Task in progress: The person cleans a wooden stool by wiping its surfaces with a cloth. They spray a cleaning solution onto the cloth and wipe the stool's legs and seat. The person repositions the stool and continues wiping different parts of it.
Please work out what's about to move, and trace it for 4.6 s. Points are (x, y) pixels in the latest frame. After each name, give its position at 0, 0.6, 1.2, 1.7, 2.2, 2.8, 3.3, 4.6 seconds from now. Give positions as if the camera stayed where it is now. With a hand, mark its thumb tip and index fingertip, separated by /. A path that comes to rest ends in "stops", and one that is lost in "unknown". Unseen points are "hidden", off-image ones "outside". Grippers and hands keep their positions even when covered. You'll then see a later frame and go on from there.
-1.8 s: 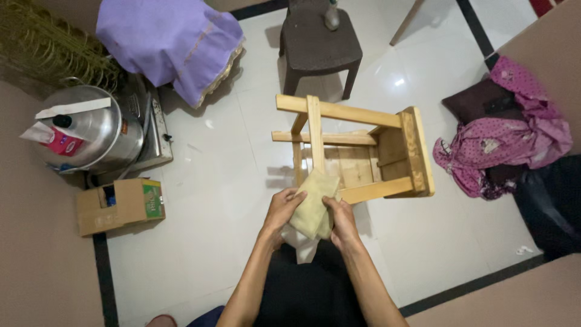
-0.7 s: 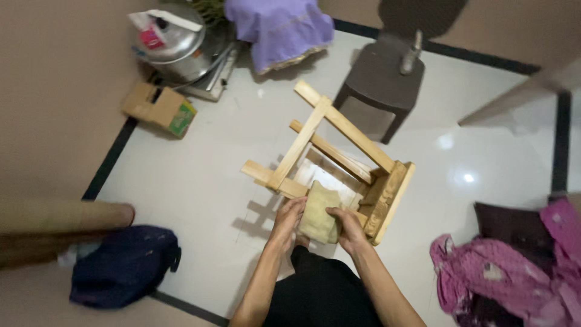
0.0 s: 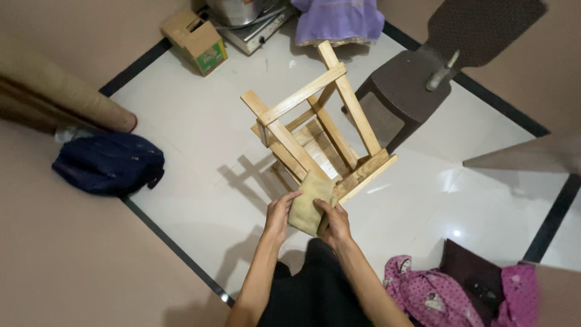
yellow cloth: (311, 203) (385, 194) (382, 151) (371, 37) (328, 47) (342, 74) (361, 125) (398, 136)
left hand: (291, 193)/(302, 192) (361, 181)/(370, 180) (344, 143)/(348, 140) (321, 77)/(318, 71) (326, 85)/(311, 71) (324, 79)/(310, 70) (324, 74)/(309, 64) (313, 81)/(301, 70)
right hand: (317, 201)/(317, 197) (391, 186)/(381, 179) (394, 142)/(381, 141) (372, 39)/(371, 37) (338, 62)/(323, 50) (357, 86)/(338, 78) (381, 135)/(360, 125) (409, 143)/(397, 133)

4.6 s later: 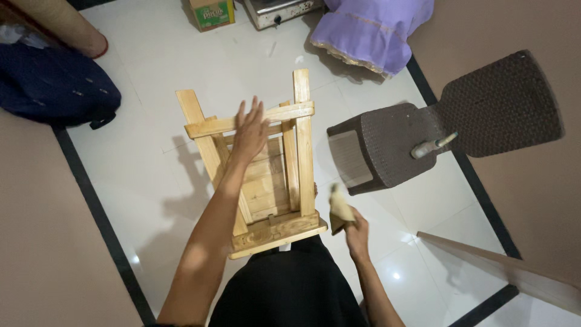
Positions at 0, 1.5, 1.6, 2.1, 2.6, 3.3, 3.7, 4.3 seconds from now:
yellow cloth: (340, 210) (327, 245) (323, 246) (313, 243) (318, 232) (321, 234) (315, 256) (319, 233)
light wooden stool: (261, 168) (270, 171) (267, 171) (243, 173) (246, 176) (244, 184) (245, 182) (253, 173)
left hand: (269, 120)/(262, 101) (254, 207)/(255, 209) (261, 201)/(260, 200) (274, 201)/(268, 188) (295, 208)/(292, 205) (306, 197)/(300, 194) (304, 193)/(300, 189) (259, 218)/(250, 203)
right hand: (347, 222)/(340, 206) (323, 226)/(323, 219) (322, 226)/(321, 219) (316, 222)/(311, 220) (312, 223)/(313, 221) (319, 222)/(323, 224) (324, 225)/(320, 223) (321, 219)/(315, 213)

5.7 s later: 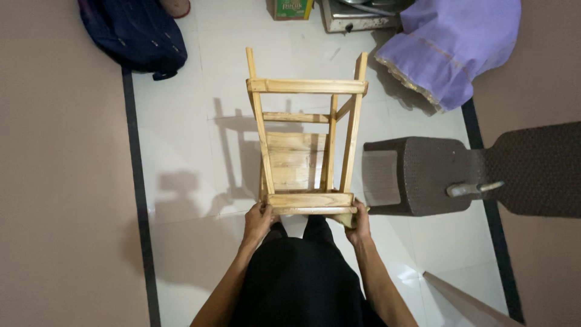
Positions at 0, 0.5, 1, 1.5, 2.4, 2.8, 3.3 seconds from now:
yellow cloth: (345, 218) (353, 214) (346, 224) (346, 246) (303, 213) (274, 184) (264, 180)
light wooden stool: (306, 141) (312, 128) (334, 126) stops
left hand: (270, 205)/(269, 206) (276, 189)/(270, 187) (271, 187)/(270, 178) (336, 230)/(337, 231) (297, 201)/(301, 201) (270, 172)/(272, 168) (270, 168)/(275, 158)
right hand: (357, 200)/(350, 195) (373, 203)/(360, 198) (363, 219)/(359, 208) (352, 251)/(353, 228) (312, 221)/(309, 211) (285, 190)/(288, 187) (256, 189)/(271, 169)

